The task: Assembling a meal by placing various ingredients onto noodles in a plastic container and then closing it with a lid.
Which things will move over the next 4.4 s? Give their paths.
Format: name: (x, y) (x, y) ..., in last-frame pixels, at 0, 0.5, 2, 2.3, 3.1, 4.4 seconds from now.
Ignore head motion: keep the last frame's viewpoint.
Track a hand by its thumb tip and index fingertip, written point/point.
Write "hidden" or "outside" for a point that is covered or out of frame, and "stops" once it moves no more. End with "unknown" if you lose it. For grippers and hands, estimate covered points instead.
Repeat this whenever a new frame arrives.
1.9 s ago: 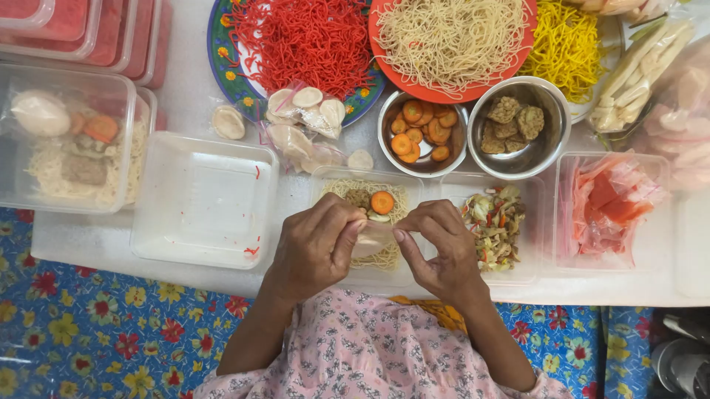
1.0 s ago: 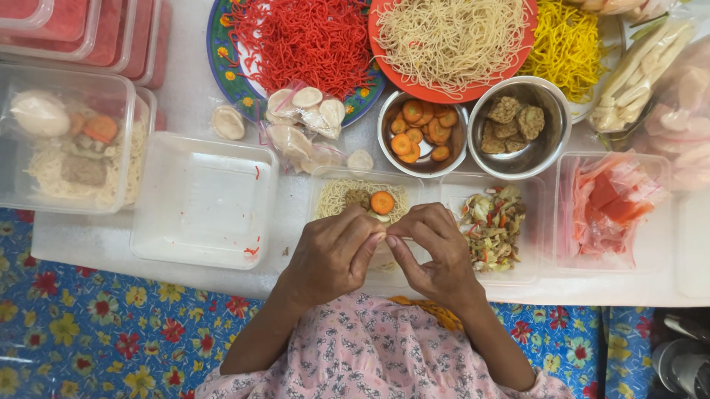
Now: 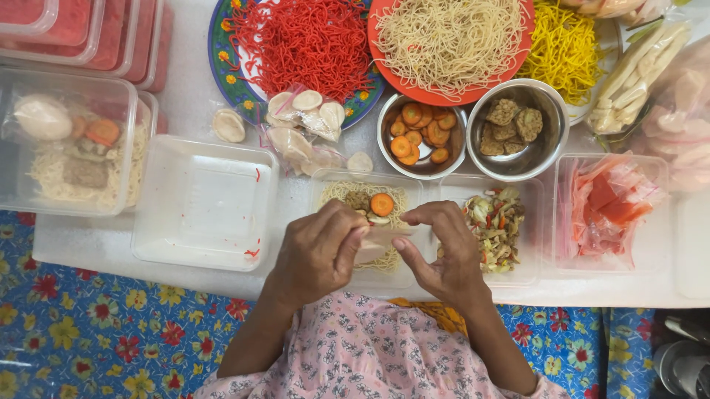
small clear zip bag of pale crackers: (375, 243) (378, 244) (376, 238) (361, 230) (380, 244) (382, 243)
left hand: (365, 228)/(368, 230) (370, 229)/(374, 228) (366, 222)/(369, 225) (345, 214)/(349, 218) (376, 230)/(379, 227) (377, 230)/(381, 229)
right hand: (399, 239)/(405, 220) (398, 234)/(395, 234) (404, 228)/(403, 228) (419, 223)/(416, 224) (398, 232)/(397, 229) (397, 235)/(396, 233)

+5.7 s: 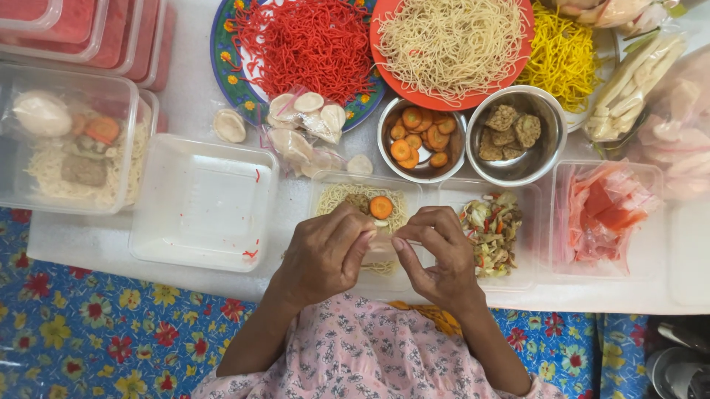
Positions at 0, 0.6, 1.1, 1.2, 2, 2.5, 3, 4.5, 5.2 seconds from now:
small clear zip bag of pale crackers: (379, 245) (358, 230) (387, 248) (386, 249) (363, 231) (380, 247) (369, 234) (354, 226) (377, 242)
left hand: (372, 233)/(376, 232) (335, 217)/(340, 220) (387, 244)/(387, 241) (385, 241)/(385, 238) (346, 221)/(350, 221) (379, 236)/(379, 233) (350, 219)/(351, 223) (336, 219)/(338, 224) (369, 232)/(368, 233)
right hand: (398, 238)/(397, 237) (421, 229)/(422, 221) (395, 240)/(395, 232) (396, 239)/(397, 236) (415, 229)/(419, 215) (393, 237)/(393, 237) (408, 230)/(405, 230) (423, 225)/(422, 220) (393, 238)/(391, 233)

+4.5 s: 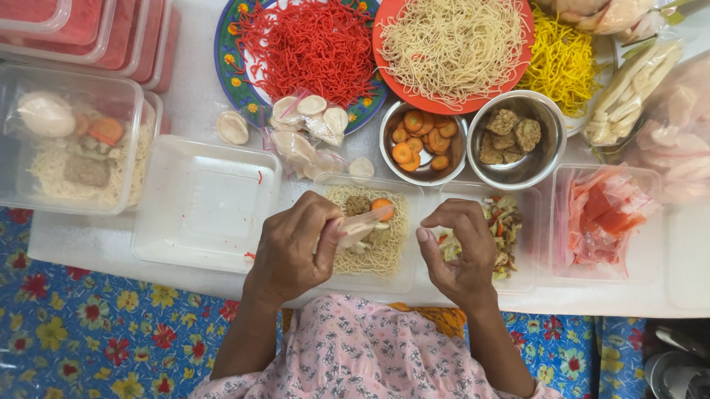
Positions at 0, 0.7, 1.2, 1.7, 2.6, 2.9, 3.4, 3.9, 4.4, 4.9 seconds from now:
small clear zip bag of pale crackers: (357, 227) (379, 244) (354, 226) (388, 247) (363, 228) (386, 247) (376, 241) (369, 227) (389, 249) (390, 249)
left hand: (339, 221)/(341, 225) (372, 233)/(371, 234) (334, 221)/(337, 222) (390, 248)/(385, 249) (346, 228)/(347, 232) (390, 250)/(383, 251) (365, 235)/(362, 235) (352, 229)/(350, 232) (394, 253)/(390, 247) (391, 246)/(389, 245)
right hand: (425, 227)/(424, 221) (395, 239)/(394, 235) (422, 228)/(419, 226) (392, 247)/(393, 244) (420, 231)/(427, 218) (390, 247)/(389, 238) (402, 239)/(402, 236) (424, 235)/(429, 220) (393, 249)/(393, 245) (397, 246)/(398, 243)

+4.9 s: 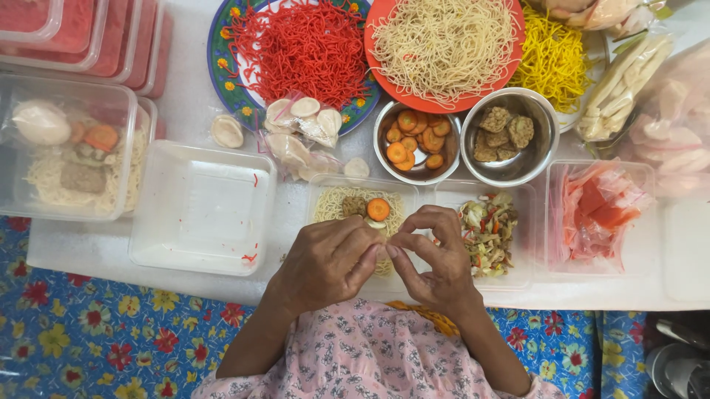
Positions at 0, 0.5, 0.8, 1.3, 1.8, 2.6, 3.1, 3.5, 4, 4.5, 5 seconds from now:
small clear zip bag of pale crackers: (384, 248) (360, 233) (368, 243) (378, 256) (355, 240) (378, 255) (337, 229) (383, 255) (374, 249) (366, 245) (378, 258)
left hand: (385, 246)/(383, 244) (339, 227)/(345, 228) (347, 239)/(357, 241) (376, 249)/(377, 256) (338, 235)/(341, 236) (374, 247)/(374, 249) (315, 232)/(322, 236) (383, 254)/(382, 262) (357, 242)/(359, 247) (343, 240)/(353, 242) (370, 250)/(372, 257)
right hand: (391, 245)/(392, 242) (415, 231)/(414, 231) (411, 243)/(421, 221) (384, 253)/(385, 251) (413, 239)/(412, 238) (390, 250)/(392, 249) (438, 233)/(431, 229) (385, 256)/(385, 251) (400, 247)/(399, 246) (401, 256)/(412, 228) (390, 254)/(391, 252)

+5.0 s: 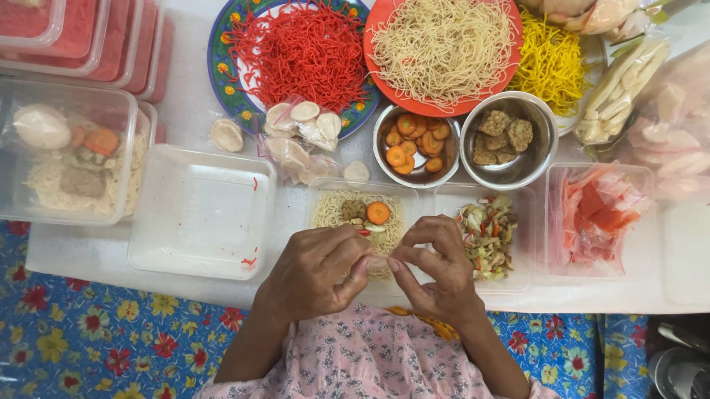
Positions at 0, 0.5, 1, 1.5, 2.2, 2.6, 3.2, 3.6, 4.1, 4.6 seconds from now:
small clear zip bag of pale crackers: (378, 263) (343, 234) (385, 262) (364, 251) (382, 261) (373, 254) (381, 258) (378, 260) (345, 233) (380, 259)
left hand: (371, 255)/(373, 262) (318, 239)/(327, 242) (386, 259)/(379, 266) (346, 243)/(348, 248) (382, 259)/(377, 264) (355, 244)/(358, 251) (371, 256)/(373, 263) (363, 253)/(365, 250) (323, 236)/(327, 240) (378, 257)/(374, 263)
right hand: (390, 258)/(391, 257) (437, 242)/(432, 234) (389, 262)/(389, 258) (406, 248)/(407, 247) (386, 261)/(387, 259) (402, 250)/(402, 252) (384, 261)/(390, 249) (394, 254)/(396, 251) (428, 240)/(423, 235) (385, 257)/(384, 255)

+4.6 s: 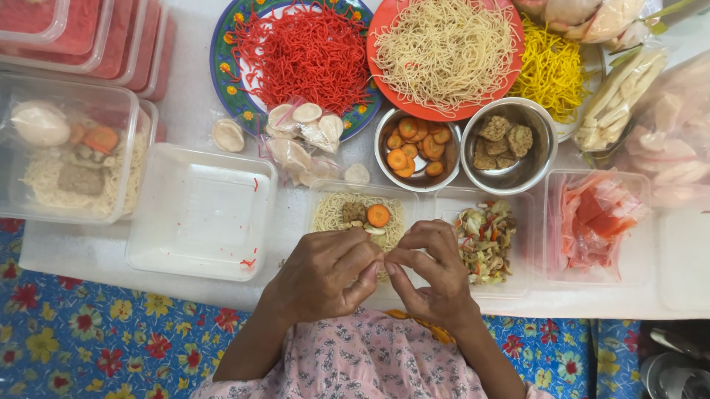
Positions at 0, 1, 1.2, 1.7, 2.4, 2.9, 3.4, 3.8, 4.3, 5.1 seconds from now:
small clear zip bag of pale crackers: (383, 262) (382, 262) (381, 263) (355, 249) (378, 261) (362, 251) (378, 248) (380, 241) stops
left hand: (381, 260)/(377, 266) (383, 261)/(374, 270) (380, 260)/(370, 266) (336, 242)/(338, 249) (377, 260)/(368, 269) (346, 242)/(343, 251) (369, 244)/(372, 246) (380, 235)/(383, 230) (369, 232)/(370, 237) (359, 237)/(364, 243)
right hand: (387, 260)/(386, 258) (384, 263)/(386, 256) (388, 260)/(389, 258) (411, 247)/(411, 247) (384, 261)/(382, 258) (402, 250)/(403, 250) (393, 244)/(398, 228) (391, 231)/(392, 228) (383, 232)/(381, 231) (378, 244)/(382, 223)

